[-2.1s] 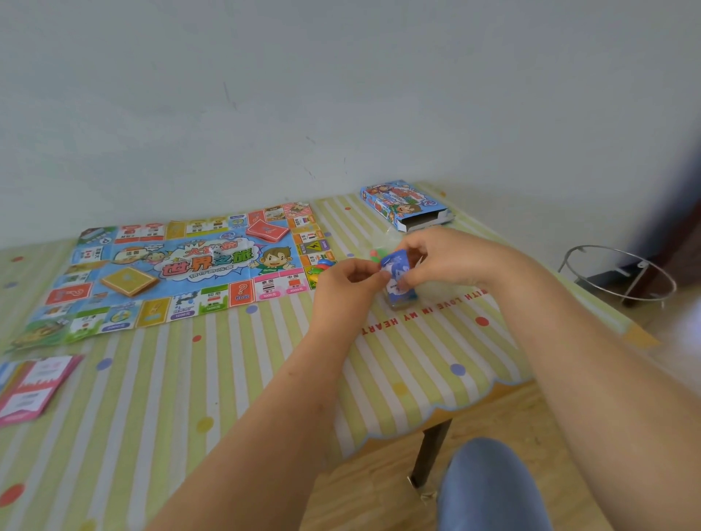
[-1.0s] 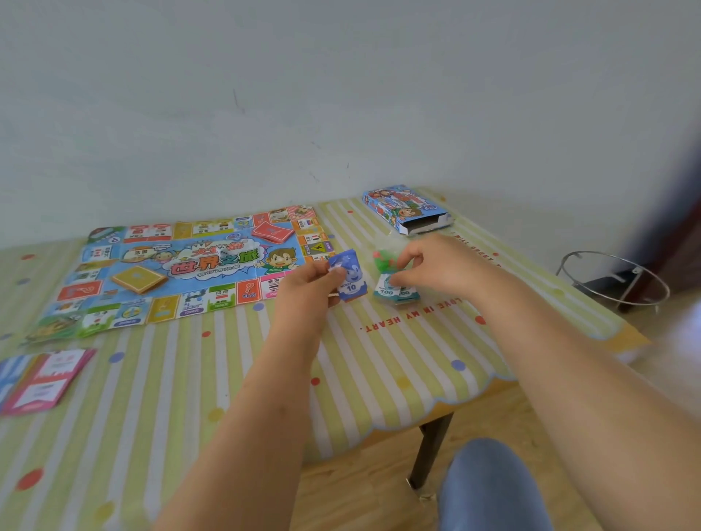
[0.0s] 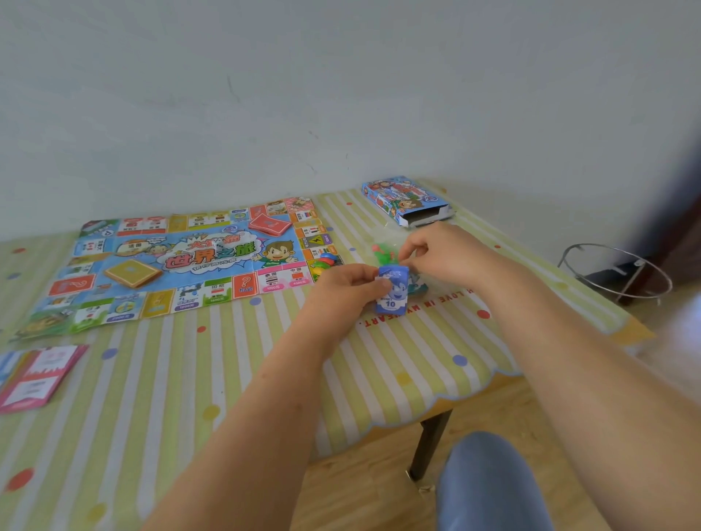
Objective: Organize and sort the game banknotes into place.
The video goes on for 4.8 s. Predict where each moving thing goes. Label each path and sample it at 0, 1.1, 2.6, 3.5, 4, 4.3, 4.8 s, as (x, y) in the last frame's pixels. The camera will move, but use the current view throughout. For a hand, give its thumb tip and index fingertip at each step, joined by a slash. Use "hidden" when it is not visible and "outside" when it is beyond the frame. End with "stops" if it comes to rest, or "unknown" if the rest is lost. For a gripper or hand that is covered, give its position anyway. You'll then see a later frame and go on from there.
blue 10 banknote stack: (392, 289) (380, 284) (388, 280) (375, 266) (363, 283) (365, 283) (370, 283)
teal 100 banknote: (414, 285) (414, 285) hidden (394, 256) (377, 265) (374, 264) hidden
left hand: (390, 283)/(395, 281) (378, 278)/(381, 277) (385, 279)/(383, 276) (371, 262)/(369, 255) (360, 280)/(362, 272) (360, 277)/(362, 264) (363, 280)/(368, 269)
right hand: (400, 263)/(397, 260) (393, 284)/(399, 273) (405, 283)/(394, 273) (395, 267)/(396, 263) (387, 275)/(385, 274) (387, 282)/(385, 281) (376, 286)/(380, 283)

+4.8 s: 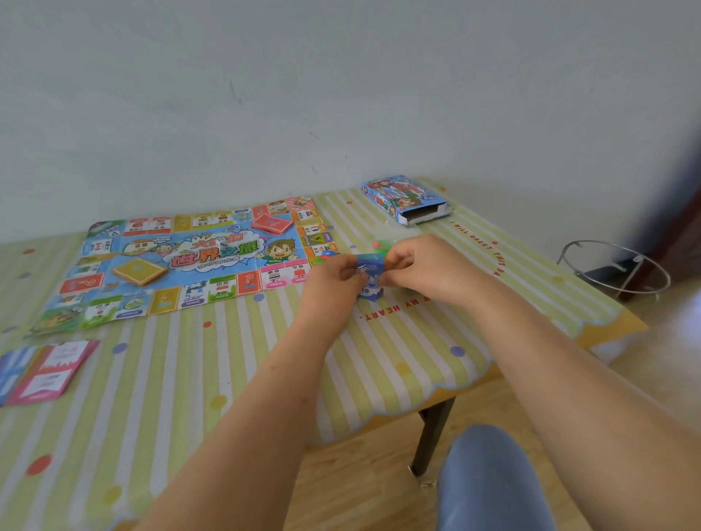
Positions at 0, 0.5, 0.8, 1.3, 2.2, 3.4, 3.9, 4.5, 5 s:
teal 100 banknote: (407, 278) (407, 278) (407, 278) (407, 278) (405, 268) (370, 260) hidden hidden hidden
right hand: (376, 281)/(380, 278) (412, 256)/(402, 250) (404, 283)/(401, 267) (402, 285)/(400, 265) (411, 257)/(400, 252) (389, 252)/(376, 251) (394, 245)/(384, 246) (405, 283)/(408, 267) (401, 291)/(408, 269)

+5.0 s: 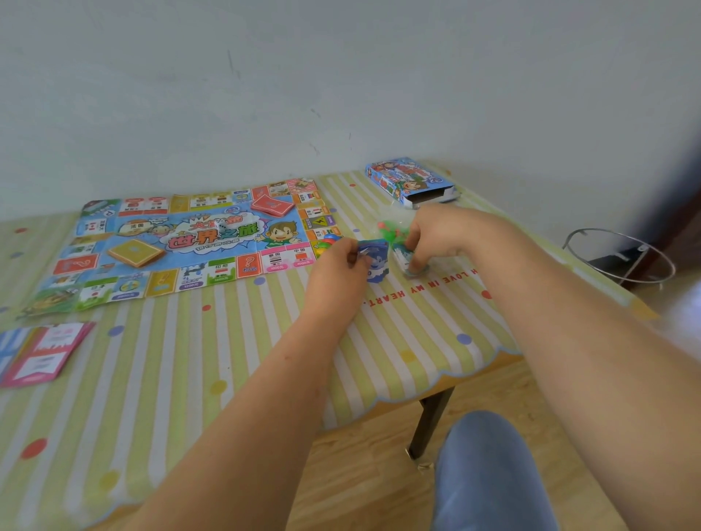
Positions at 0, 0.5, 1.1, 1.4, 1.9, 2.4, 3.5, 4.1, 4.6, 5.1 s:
teal 100 banknote: (406, 261) (406, 250) (409, 249) (394, 223) (379, 235) (378, 242) hidden hidden hidden hidden
purple 500 banknote: hidden hidden hidden (412, 262) (412, 262) (412, 262) (412, 262) (412, 262) (406, 251) (401, 228)
left hand: (363, 252)/(370, 251) (363, 252)/(369, 254) (362, 252)/(369, 252) (363, 253)/(369, 250) (361, 249)/(367, 232) (362, 251)/(370, 233) (367, 253)/(374, 253) stops
right hand: (405, 276)/(413, 254) (409, 270)/(413, 253) (415, 233)/(408, 231) (405, 207)/(396, 201) (391, 227)/(384, 219) (396, 236)/(380, 236) (410, 272)/(405, 254) (408, 278)/(405, 259) (410, 265)/(400, 238) (410, 225)/(404, 215)

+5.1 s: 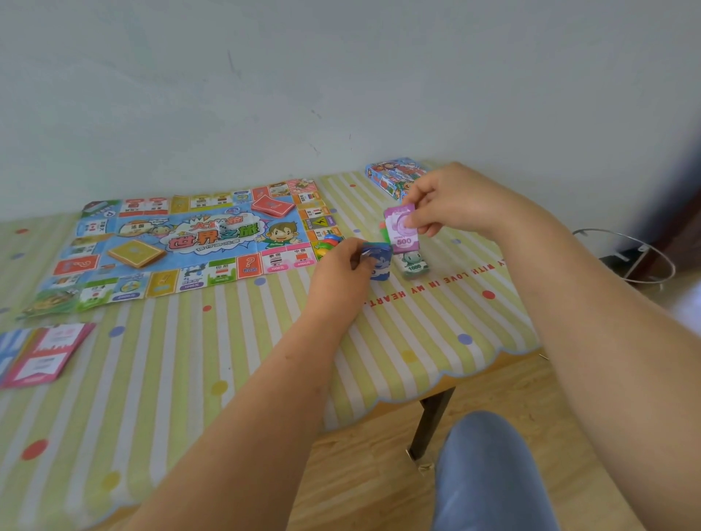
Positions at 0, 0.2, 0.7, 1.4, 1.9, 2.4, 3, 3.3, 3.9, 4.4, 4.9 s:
purple 500 banknote: (402, 228) (390, 224) (380, 236) (376, 239) hidden hidden hidden hidden hidden hidden hidden
green 1000 banknote: (413, 263) (413, 263) (413, 263) (413, 263) (413, 263) (413, 263) (413, 263) (407, 261) (410, 255) (395, 229) (375, 236)
left hand: (368, 254)/(376, 252) (369, 253)/(378, 248) (363, 254)/(374, 250) (365, 249)/(376, 239) (364, 251)/(372, 249) (365, 250)/(371, 247) (364, 249)/(369, 250) (365, 249)/(369, 253) (365, 250)/(370, 254) (365, 250)/(370, 251) (364, 249)/(362, 229)
right hand: (411, 225)/(405, 216) (401, 224)/(396, 214) (390, 241)/(386, 233) (388, 236)/(381, 236) (395, 227)/(390, 231) (402, 273)/(412, 256) (401, 274)/(408, 254) (405, 273)/(402, 252) (412, 237)/(396, 236) (405, 214)/(391, 208) (388, 236)/(380, 232)

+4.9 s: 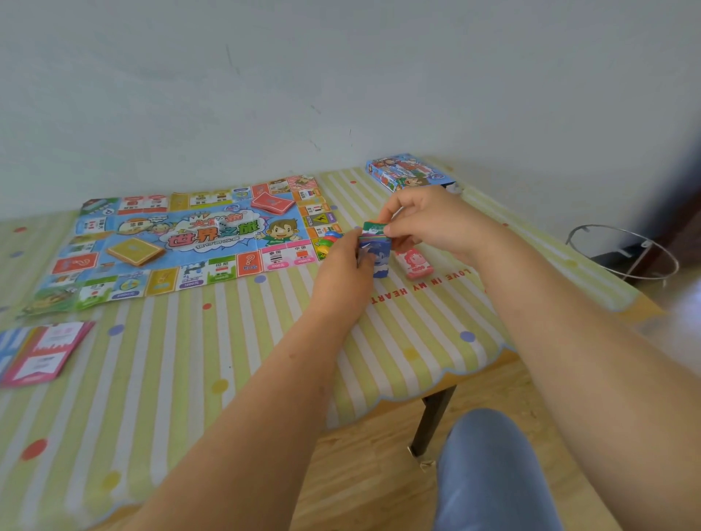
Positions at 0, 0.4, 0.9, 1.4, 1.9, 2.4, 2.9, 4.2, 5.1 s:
blue 10 banknote stack: (379, 257) (379, 258) (378, 256) (377, 256) (377, 256) (378, 255) (378, 256) (360, 256) (357, 255)
pink-red banknote: (414, 263) (414, 263) (414, 263) (414, 263) (414, 263) (416, 254) (389, 235) (368, 231) (357, 233)
left hand: (365, 246)/(363, 226) (367, 245)/(373, 242) (366, 248)/(368, 251) (365, 248)/(366, 254) (366, 248)/(367, 256) (366, 249)/(367, 258) (366, 249)/(371, 253) (350, 251)/(364, 239) (348, 255)/(358, 233)
right hand: (389, 233)/(381, 229) (390, 233)/(375, 233) (406, 238)/(396, 235) (409, 272)/(402, 254) (405, 277)/(410, 259) (408, 260)/(407, 249) (395, 256)/(388, 234) (371, 219)/(365, 221) (381, 227)/(357, 224)

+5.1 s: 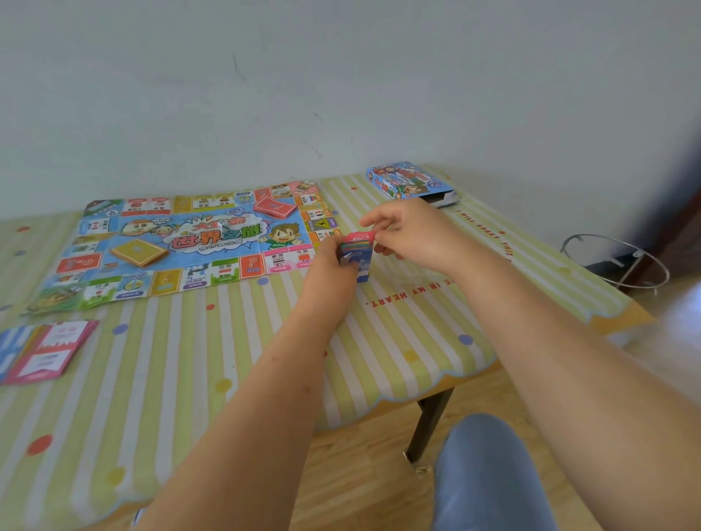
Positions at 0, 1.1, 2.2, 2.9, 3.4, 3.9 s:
blue 10 banknote stack: (359, 259) (358, 262) (343, 254) (257, 263) (245, 250) (252, 252)
left hand: (350, 259)/(360, 238) (351, 254)/(352, 241) (344, 237)/(341, 230) (255, 232)/(261, 244) (235, 235)/(240, 237) (241, 235)/(255, 241)
right hand: (383, 232)/(359, 229) (370, 253)/(352, 239) (356, 243)/(349, 238) (272, 249)/(266, 241) (256, 245)/(260, 233) (260, 247)/(260, 244)

